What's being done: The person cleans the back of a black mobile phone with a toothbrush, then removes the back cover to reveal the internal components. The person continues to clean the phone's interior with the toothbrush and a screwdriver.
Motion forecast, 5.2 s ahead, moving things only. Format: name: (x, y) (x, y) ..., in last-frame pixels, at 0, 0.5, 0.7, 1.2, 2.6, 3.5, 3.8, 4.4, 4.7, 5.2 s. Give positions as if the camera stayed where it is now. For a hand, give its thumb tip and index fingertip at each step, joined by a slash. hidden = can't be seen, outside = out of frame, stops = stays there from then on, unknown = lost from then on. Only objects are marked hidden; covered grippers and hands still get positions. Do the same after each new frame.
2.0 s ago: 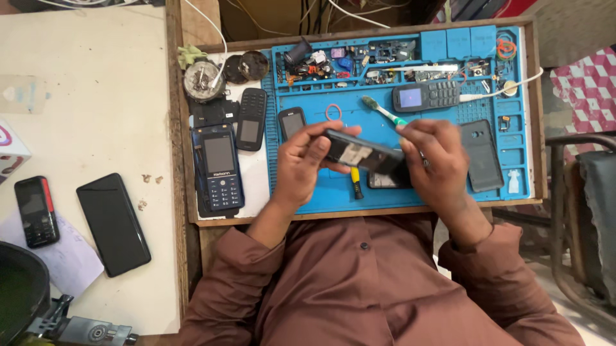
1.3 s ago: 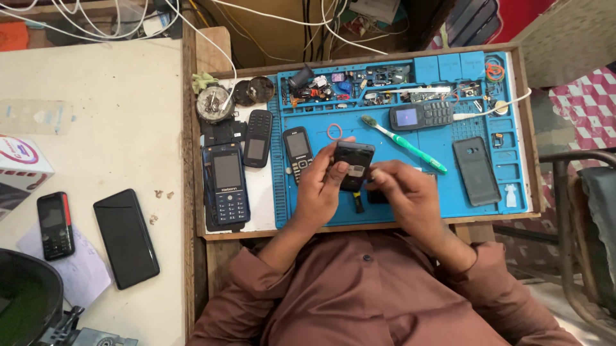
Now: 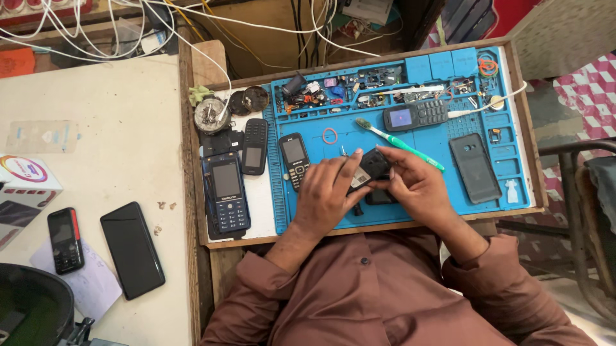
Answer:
black mobile phone with open back and white label: (360, 176) (360, 181) (359, 181) (358, 179) (366, 188) (366, 188) (367, 190) stops
left hand: (369, 190)/(358, 150) (368, 193)/(362, 156) (368, 194)/(360, 156) (368, 192)/(358, 155) (369, 203)/(357, 167) (369, 206)/(358, 168) (370, 209)/(360, 168) (371, 209)/(361, 173) stops
right hand: (389, 172)/(379, 148) (389, 177)/(376, 155) (390, 178)/(378, 155) (391, 179)/(383, 152) (400, 181)/(390, 167) (403, 181)/(390, 170) (402, 184)/(391, 173) (405, 187)/(389, 178) stops

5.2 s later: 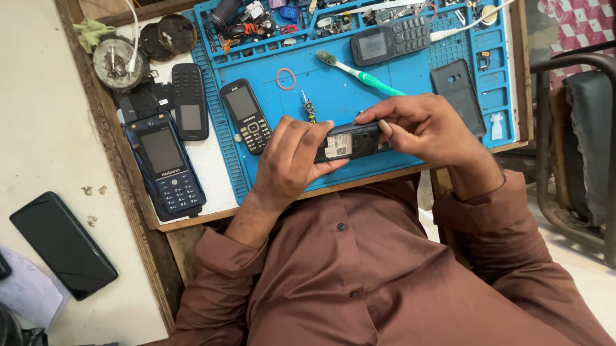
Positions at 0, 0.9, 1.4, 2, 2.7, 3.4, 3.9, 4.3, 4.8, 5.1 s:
black mobile phone with open back and white label: (341, 143) (338, 137) (330, 127) (325, 130) (333, 135) (336, 137) (336, 138) (334, 139) (331, 143) (329, 130)
left hand: (345, 161)/(327, 122) (346, 155)/(324, 114) (340, 141)/(316, 98) (337, 141)/(312, 93) (352, 155)/(326, 113) (335, 140)/(325, 116) (334, 141)/(326, 116) (327, 136)/(323, 114) (325, 138)/(321, 118) (324, 134)/(317, 118)
right hand: (386, 132)/(364, 122) (385, 131)/(365, 113) (375, 127)/(367, 103) (375, 126)/(356, 100) (375, 127)/(357, 107) (374, 127)/(355, 107) (374, 128)/(355, 108) (371, 134)/(352, 111) (374, 134)/(353, 112) (373, 121)/(368, 85)

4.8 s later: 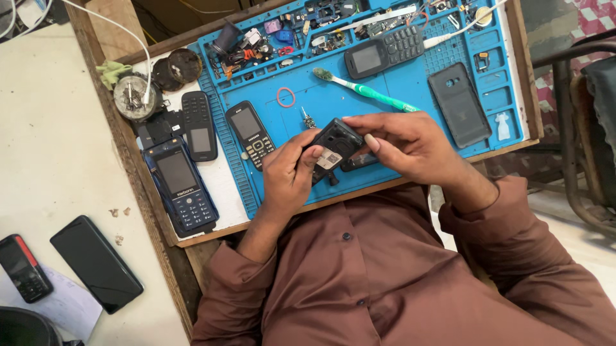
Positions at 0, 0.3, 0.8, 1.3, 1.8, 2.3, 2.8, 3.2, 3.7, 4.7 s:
black mobile phone with open back and white label: (330, 152) (326, 140) (334, 138) (335, 142) (338, 145) (347, 166) (347, 184) (356, 203) stops
left hand: (323, 148)/(319, 129) (322, 144)/(315, 130) (347, 162)/(320, 150) (349, 165)/(321, 156) (351, 166)/(326, 157) (348, 179)/(352, 149) (359, 210)/(348, 142) (368, 223)/(368, 166) (373, 225)/(377, 175) (377, 221)/(378, 178)
right hand: (371, 141)/(350, 121) (367, 129)/(360, 96) (358, 151)/(352, 112) (358, 153)/(349, 120) (359, 162)/(349, 126) (374, 150)/(355, 130) (360, 191)/(358, 161) (371, 199)/(378, 179) (373, 202)/(381, 186) (371, 196)/(378, 182)

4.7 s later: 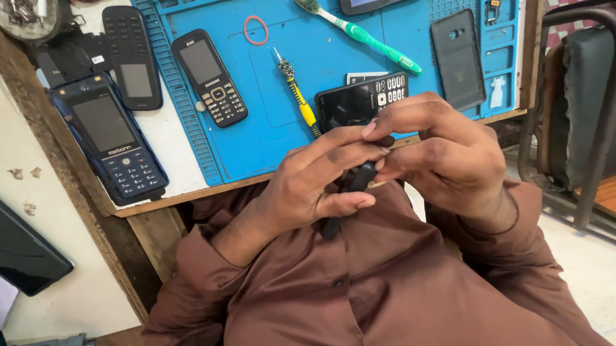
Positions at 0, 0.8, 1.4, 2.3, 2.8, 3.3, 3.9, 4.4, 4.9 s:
black mobile phone with open back and white label: (352, 188) (348, 189) (349, 183) (354, 191) (363, 194) (368, 199) (367, 200) (367, 201) (372, 203)
left hand: (373, 204)/(378, 150) (371, 202)/(375, 154) (343, 204)/(362, 142) (380, 217)/(357, 145) (396, 218)/(364, 159) (399, 207)/(376, 173) (395, 205)/(370, 172) (395, 209)/(373, 174) (395, 218)/(375, 178)
right hand: (372, 176)/(386, 160) (370, 178)/(384, 167) (385, 188)/(404, 157) (378, 185)/(370, 126) (388, 203)/(390, 121) (391, 215)/(378, 145) (389, 215)/(374, 152) (388, 207)/(377, 145) (410, 192)/(394, 140)

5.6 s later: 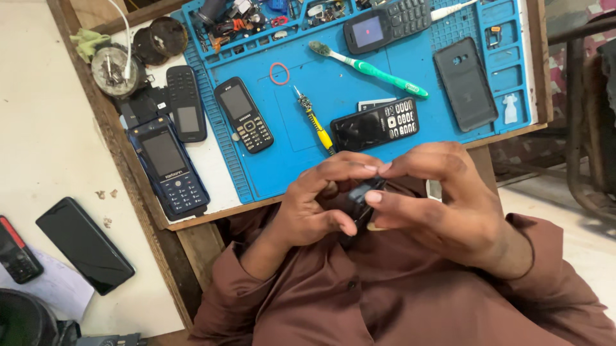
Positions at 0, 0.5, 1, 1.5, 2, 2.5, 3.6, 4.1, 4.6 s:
black mobile phone with open back and white label: (360, 204) (369, 206) (361, 210) (362, 206) (366, 212) (350, 204) (338, 185) (338, 186) (343, 188)
left hand: (348, 229)/(369, 171) (371, 248)/(379, 183) (388, 254)/(378, 184) (387, 248)/(375, 179) (388, 259)/(378, 189) (385, 249)/(357, 172) (355, 222)/(341, 149) (348, 210)/(326, 141) (350, 211)/(337, 141)
right hand: (373, 221)/(376, 195) (372, 224)/(387, 204) (367, 221)/(384, 201) (366, 219)/(381, 195) (377, 226)/(396, 207) (373, 229)/(370, 166) (360, 206)/(350, 166) (358, 213)/(348, 171) (358, 212)/(349, 166)

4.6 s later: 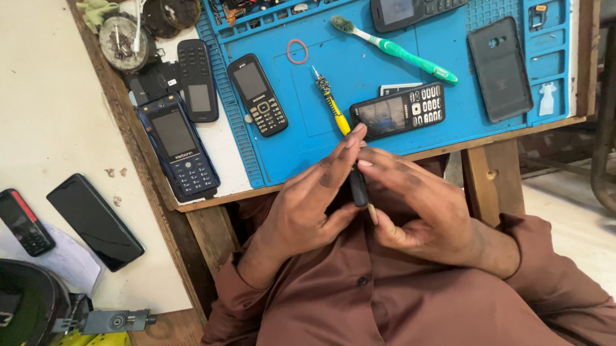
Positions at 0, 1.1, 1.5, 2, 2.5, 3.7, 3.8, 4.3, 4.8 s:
black mobile phone with open back and white label: (358, 185) (347, 184) (351, 185) (355, 185) (361, 184) (360, 197) (355, 201) (357, 212) (360, 225)
left hand: (363, 208)/(355, 134) (342, 196)/(333, 129) (349, 194)/(341, 130) (356, 195)/(346, 128) (372, 200)/(354, 131) (343, 200)/(352, 131) (339, 199)/(354, 134) (353, 206)/(363, 151) (367, 223)/(371, 172)
right hand: (372, 210)/(365, 161) (368, 202)/(355, 155) (372, 201)/(361, 152) (376, 201)/(362, 151) (381, 208)/(366, 148) (395, 178)/(390, 163) (394, 180)/(393, 170) (389, 197)/(381, 170) (377, 212)/(381, 189)

